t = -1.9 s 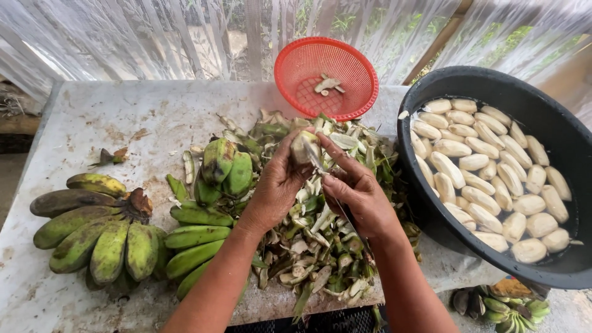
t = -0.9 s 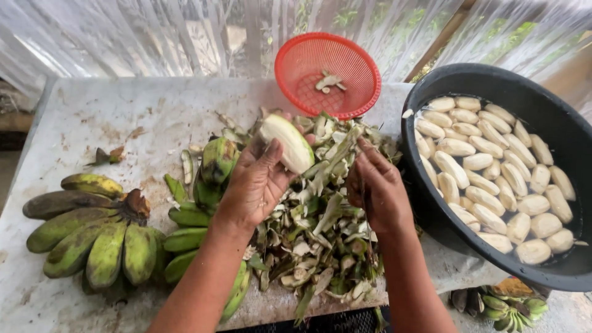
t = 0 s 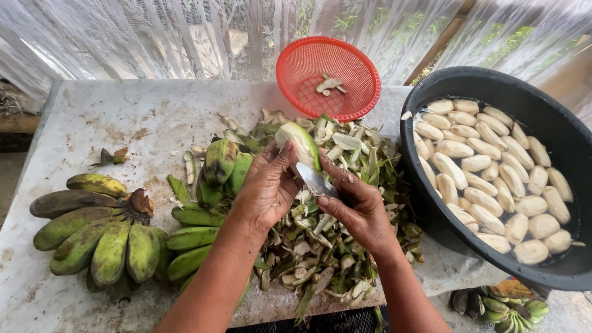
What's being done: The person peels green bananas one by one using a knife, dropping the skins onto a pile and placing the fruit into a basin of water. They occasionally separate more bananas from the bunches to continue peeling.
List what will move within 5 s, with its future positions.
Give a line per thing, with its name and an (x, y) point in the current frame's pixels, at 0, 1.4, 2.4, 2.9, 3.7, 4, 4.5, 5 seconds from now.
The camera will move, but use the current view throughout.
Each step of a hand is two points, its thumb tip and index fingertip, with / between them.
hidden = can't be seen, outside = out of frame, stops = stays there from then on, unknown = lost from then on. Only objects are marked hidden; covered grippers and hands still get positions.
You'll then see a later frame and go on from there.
kitchen knife: (323, 186) (337, 190) (352, 182) (411, 173) (319, 190) (325, 180) (323, 189) (328, 187)
pale peeled banana: (298, 146) (309, 150) (313, 153) (290, 146) (299, 155) stops
left hand: (288, 146)/(293, 134) (309, 160)/(301, 129) (317, 161)/(312, 136) (288, 150)/(289, 125) (289, 149)/(290, 149) (293, 154)/(294, 152) (293, 152)/(291, 153) (301, 157)/(295, 146)
right hand: (319, 201)/(322, 162) (339, 164)/(335, 159) (363, 167)/(350, 181) (431, 165)/(408, 162) (314, 210)/(323, 159) (320, 202)/(322, 164) (318, 206)/(320, 167) (327, 200)/(329, 170)

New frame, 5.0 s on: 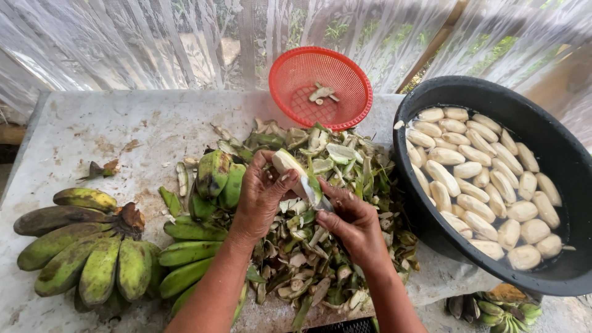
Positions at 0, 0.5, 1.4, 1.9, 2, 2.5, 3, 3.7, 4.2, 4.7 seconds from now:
kitchen knife: (321, 202) (377, 195) (316, 202) (331, 208) (335, 208) (319, 203) (319, 211) (313, 208) (313, 198) (318, 199)
left hand: (294, 173)/(288, 161) (275, 170)/(284, 144) (306, 189)/(302, 153) (307, 189)/(304, 158) (308, 188)/(303, 156) (294, 178)/(295, 150) (305, 183)/(294, 149) (279, 168)/(288, 154) (278, 167)/(288, 155) (282, 169)/(292, 152)
right hand: (321, 214)/(322, 184) (383, 182)/(370, 164) (317, 210)/(315, 171) (340, 192)/(323, 188) (344, 186)/(330, 197) (318, 213)/(316, 178) (322, 199)/(313, 173) (314, 218)/(315, 179) (316, 211)/(314, 180) (320, 211)/(317, 178)

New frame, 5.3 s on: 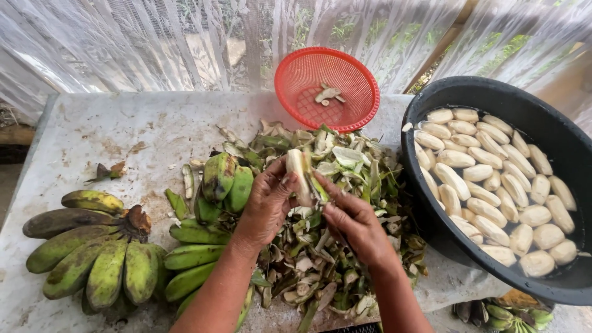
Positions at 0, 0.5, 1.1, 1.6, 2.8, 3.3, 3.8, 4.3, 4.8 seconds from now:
kitchen knife: (328, 213) (380, 199) (313, 212) (320, 207) (356, 204) (361, 218) (318, 218) (333, 189) (332, 194)
pale peeled banana: (299, 176) (286, 173) (289, 167) (297, 174) (295, 169) (294, 172) (299, 171) (303, 181) (292, 181)
left hand: (292, 173)/(301, 155) (268, 164)/(294, 151) (273, 167)/(286, 147) (282, 170)/(296, 157) (283, 172)/(287, 138) (280, 169)/(293, 148) (284, 170)/(297, 148) (289, 175)/(301, 158) (277, 164)/(300, 153)
right hand: (323, 208)/(317, 176) (392, 180)/(368, 159) (308, 229)/(316, 179) (316, 218)/(315, 189) (363, 191)/(351, 167) (362, 203)/(367, 173) (314, 230)/(327, 180) (332, 202)/(330, 177) (339, 202)/(332, 211)

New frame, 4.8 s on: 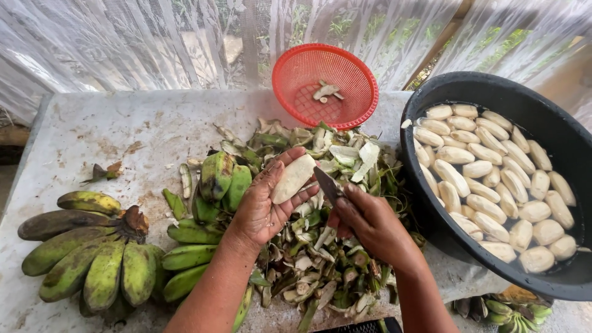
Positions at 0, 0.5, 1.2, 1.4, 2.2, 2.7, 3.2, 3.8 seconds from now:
kitchen knife: (333, 191) (289, 217) (290, 206) (331, 179) (331, 169) (313, 183) (312, 180) (323, 168)
left hand: (278, 162)/(301, 151) (275, 160)/(301, 151) (276, 161)/(311, 160) (277, 164)/(313, 157) (285, 169)/(314, 159) (281, 163)/(310, 158) (278, 161)/(309, 156) (285, 169)/(305, 154)
right hand: (340, 200)/(333, 209) (301, 226)/(306, 232) (300, 218)/(304, 230) (329, 191)/(326, 202) (332, 179)/(324, 185) (314, 196)/(311, 208) (316, 193)/(311, 202) (324, 183)/(322, 195)

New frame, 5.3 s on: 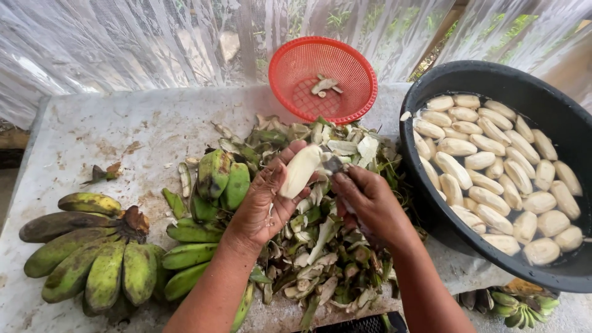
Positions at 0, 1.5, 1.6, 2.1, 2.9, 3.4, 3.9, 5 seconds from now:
kitchen knife: (334, 167) (314, 190) (317, 177) (320, 173) (323, 165) (316, 188) (319, 179) (397, 222)
pale peeled banana: (301, 171) (295, 183) (295, 181) (295, 180) (294, 179) (292, 183) (290, 187) (414, 158)
left hand: (279, 162)/(302, 142) (286, 169)/(302, 151) (287, 169)/(301, 151) (287, 171)/(299, 147) (288, 167)/(298, 147) (285, 169)/(295, 147) (288, 171)/(295, 148) (304, 175)/(300, 153)
right hand: (339, 176)/(338, 194) (320, 201)/(323, 216) (325, 191)/(328, 207) (326, 186)/(331, 203) (325, 177)/(331, 195) (321, 197)/(324, 210) (323, 186)/(326, 206) (425, 173)/(408, 161)

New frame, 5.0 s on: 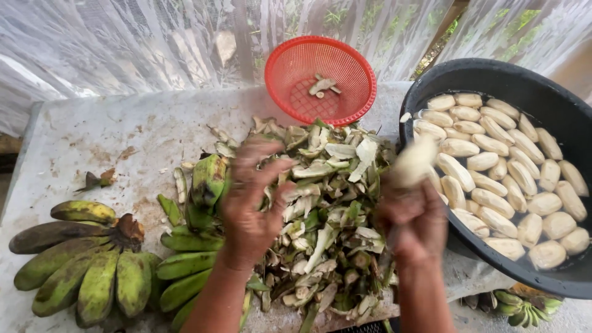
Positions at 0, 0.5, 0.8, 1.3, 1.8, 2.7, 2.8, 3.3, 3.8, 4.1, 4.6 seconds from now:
kitchen knife: (396, 227) (344, 224) (334, 191) (357, 193) (423, 214) (363, 201) (396, 214) (342, 189) (322, 191) (338, 192) (343, 193)
single green banana: hidden (237, 181) (307, 189) (325, 209) (399, 200) (317, 186) (288, 179) (290, 168) (309, 178) (322, 174) (303, 179)
small green banana cluster: (206, 186) (211, 163) (276, 175) (267, 179) (189, 164) (185, 190) stops
left hand: (298, 181)/(293, 159) (229, 165)/(203, 136) (291, 183)/(267, 139) (273, 197)/(272, 150) (208, 166)/(189, 138) (309, 212)/(310, 173) (290, 201)/(295, 164) (312, 194)/(298, 150) (317, 201)/(314, 161) (306, 190)/(309, 157) (319, 211)/(321, 164)
right hand: (425, 176)/(407, 164) (351, 199)/(311, 176) (305, 208)/(305, 177) (329, 218)/(328, 182) (420, 222)/(386, 180) (360, 224)/(354, 178) (385, 229)/(387, 172) (345, 210)/(335, 156) (338, 214)/(333, 178) (340, 191)/(331, 168) (356, 193)/(337, 181)

